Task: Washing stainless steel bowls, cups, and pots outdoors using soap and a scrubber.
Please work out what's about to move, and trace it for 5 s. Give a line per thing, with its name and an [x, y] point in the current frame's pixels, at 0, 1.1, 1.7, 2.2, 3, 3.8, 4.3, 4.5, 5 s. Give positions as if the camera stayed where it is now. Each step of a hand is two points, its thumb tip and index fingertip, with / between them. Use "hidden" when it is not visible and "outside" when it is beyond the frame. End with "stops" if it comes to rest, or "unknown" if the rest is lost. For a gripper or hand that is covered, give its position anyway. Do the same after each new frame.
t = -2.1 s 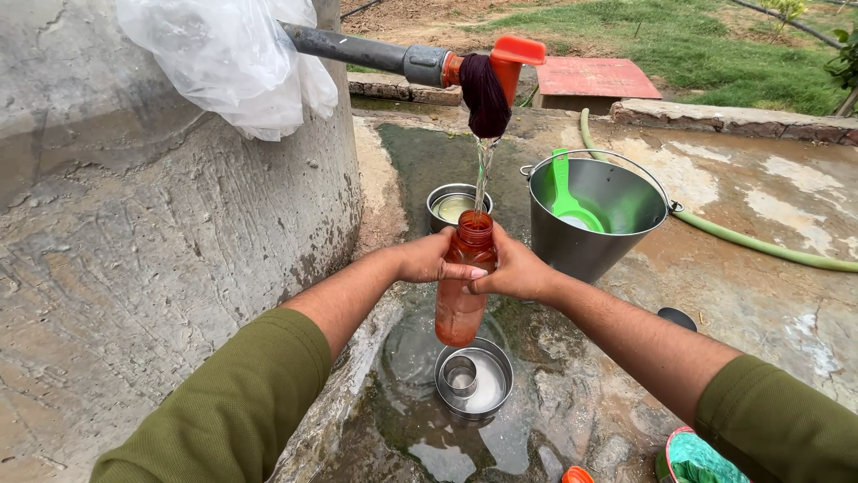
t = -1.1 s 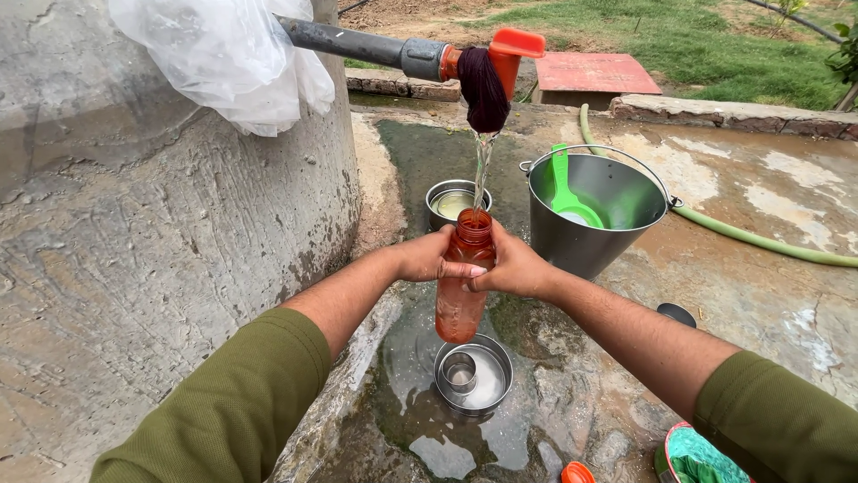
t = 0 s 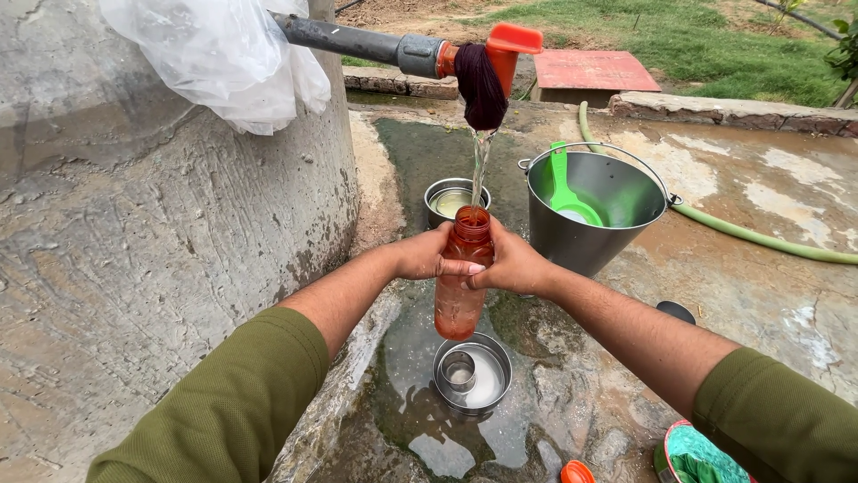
translucent orange bottle: [464, 274] [465, 272] [465, 273] [464, 275] [465, 277] [505, 283] [790, 319] outside outside
left hand: [477, 273]/[470, 230] [477, 274]/[467, 228] [476, 275]/[464, 230] [476, 276]/[463, 231] [477, 279]/[462, 235] [519, 284]/[504, 239] [796, 328]/[761, 263] outside outside
right hand: [467, 285]/[464, 219] [468, 284]/[467, 220] [469, 285]/[467, 220] [470, 286]/[466, 222] [470, 289]/[467, 225] [510, 294]/[510, 228] [775, 334]/[789, 260] outside outside

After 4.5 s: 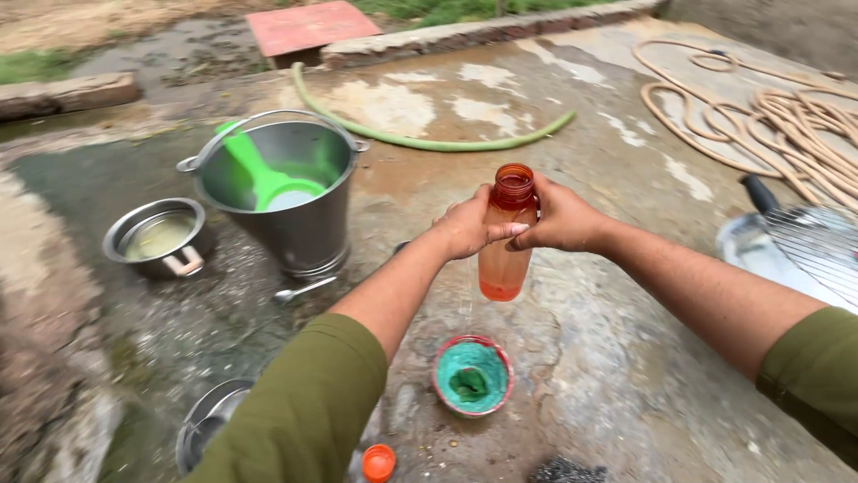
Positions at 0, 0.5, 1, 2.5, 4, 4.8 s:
translucent orange bottle: [508, 235] [603, 253] [621, 261] [609, 285] stops
orange bottle cap: [378, 463] hidden hidden [382, 476] [157, 380] [152, 372]
left hand: [525, 233]/[496, 189] [627, 253]/[596, 216] [646, 254]/[616, 222] [294, 413]/[285, 411] [170, 368]/[181, 368] [195, 380]/[162, 345]
right hand: [511, 247]/[507, 182] [609, 263]/[612, 208] [632, 267]/[637, 216] outside/[391, 458] [164, 347]/[170, 363] [166, 341]/[168, 356]

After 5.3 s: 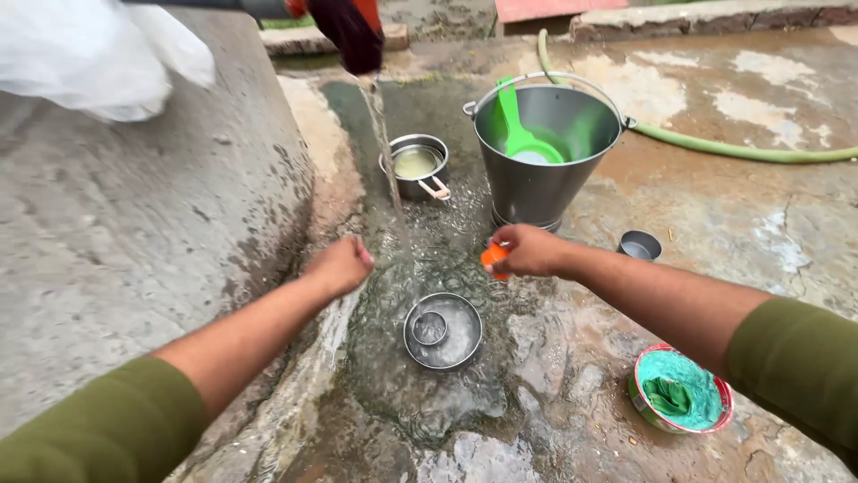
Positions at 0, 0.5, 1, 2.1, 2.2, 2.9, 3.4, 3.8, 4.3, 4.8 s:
orange bottle cap: [495, 259] [419, 257] [445, 249] outside outside outside outside outside outside outside
red plastic tap with cloth: [351, 19] [399, 21] hidden hidden hidden hidden hidden hidden hidden hidden
left hand: [370, 260]/[363, 261] outside outside outside outside outside outside outside outside outside
right hand: [488, 272]/[490, 252] [414, 273]/[406, 247] [446, 270]/[436, 241] outside outside outside outside outside outside outside

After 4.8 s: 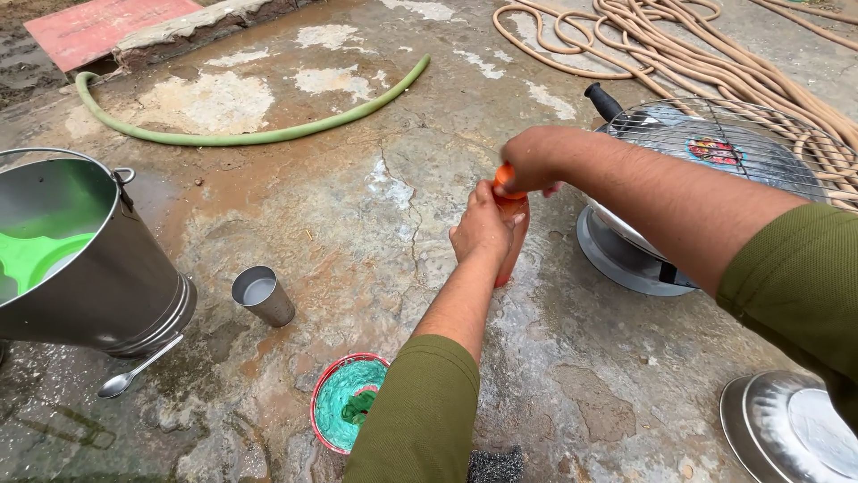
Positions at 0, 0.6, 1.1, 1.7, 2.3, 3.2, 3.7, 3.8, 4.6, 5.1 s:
translucent orange bottle: [513, 239] [516, 239] [515, 239] [505, 252] [512, 251] [525, 231] [482, 277] stops
round dish soap tub: [349, 402] [349, 402] [349, 402] [349, 402] [349, 402] [349, 402] [349, 402] [349, 402] [349, 402] [328, 446]
left hand: [516, 217]/[491, 186] [523, 217]/[495, 187] [521, 215]/[495, 186] [522, 234]/[493, 190] [528, 235]/[491, 196] [404, 275]/[394, 265] [60, 434]/[54, 420] outside/[36, 480] outside outside
right hand: [502, 196]/[508, 177] [522, 198]/[496, 163] [520, 195]/[492, 171] [498, 212]/[501, 185] [488, 200]/[511, 182] [487, 199]/[498, 158] [223, 371]/[202, 354] [195, 404]/[166, 388] [221, 448]/[202, 437] [352, 378]/[343, 389]

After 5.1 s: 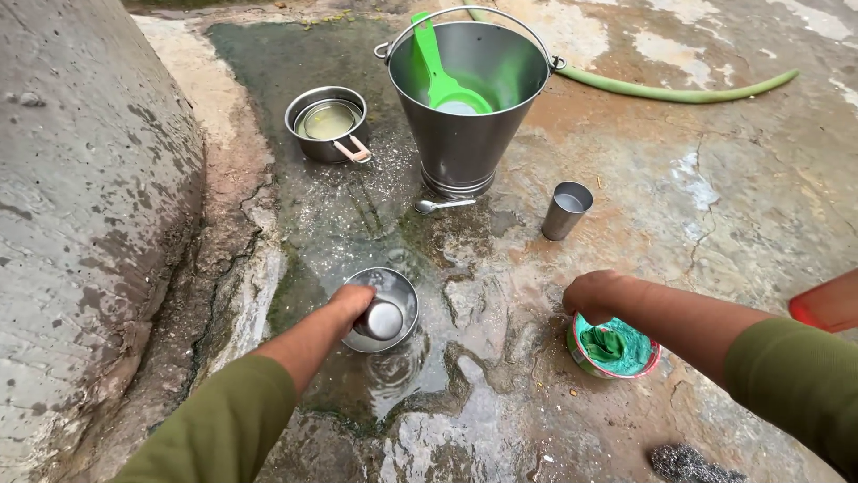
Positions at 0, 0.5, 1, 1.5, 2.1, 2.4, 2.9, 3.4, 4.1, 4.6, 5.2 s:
steel tumbler: [379, 319] [382, 312] [392, 311] [415, 305] [454, 307] [446, 301] [442, 308] [449, 305] [455, 312] [456, 302] [480, 274]
round dish soap tub: [613, 345] [541, 330] [483, 316] stops
green scrub pad: [603, 345] [603, 345] [502, 319] [501, 316] [472, 286] [447, 275] [437, 301] [463, 287] [462, 312] [453, 296] hidden
left hand: [374, 287]/[374, 300] [382, 280]/[380, 293] [384, 273]/[379, 296] [401, 277]/[396, 289] [438, 273]/[434, 289] [436, 269]/[444, 286] [425, 270]/[440, 287] [428, 271]/[445, 294] [441, 271]/[459, 280] [438, 271]/[458, 280] [481, 285]/[473, 277]
right hand: [590, 311]/[570, 315] [551, 295]/[537, 293] [511, 336]/[499, 323] [507, 331]/[501, 323] [479, 286]/[475, 284] [454, 282]/[450, 273] [442, 338]/[434, 277] [450, 321]/[440, 303] [464, 340]/[457, 286] [462, 333]/[450, 273] [490, 263]/[470, 281]

